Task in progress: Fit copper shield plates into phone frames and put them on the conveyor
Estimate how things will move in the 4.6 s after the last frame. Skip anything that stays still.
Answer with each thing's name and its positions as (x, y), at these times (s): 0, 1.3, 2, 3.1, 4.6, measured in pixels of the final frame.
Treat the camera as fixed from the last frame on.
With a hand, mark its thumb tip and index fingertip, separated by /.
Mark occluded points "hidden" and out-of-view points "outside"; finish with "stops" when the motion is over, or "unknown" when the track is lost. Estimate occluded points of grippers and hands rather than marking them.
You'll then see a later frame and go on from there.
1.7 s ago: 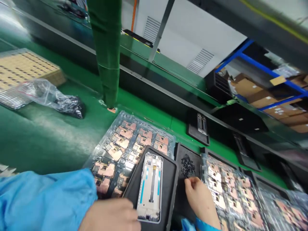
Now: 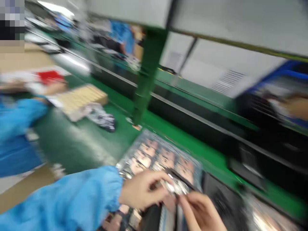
copper shield plate: (169, 194) (165, 197) (166, 201) (224, 210) outside
left hand: (167, 197)/(173, 188) (161, 193)/(171, 181) (165, 195)/(172, 186) (194, 203)/(189, 193) outside

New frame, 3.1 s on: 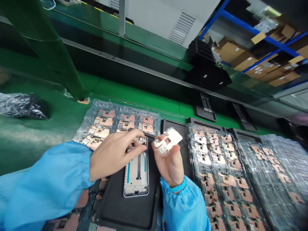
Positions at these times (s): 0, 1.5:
copper shield plate: (168, 141) (150, 182)
left hand: (147, 147)/(145, 141) (137, 196)/(155, 190)
right hand: (177, 144)/(165, 136) (137, 144)/(132, 141)

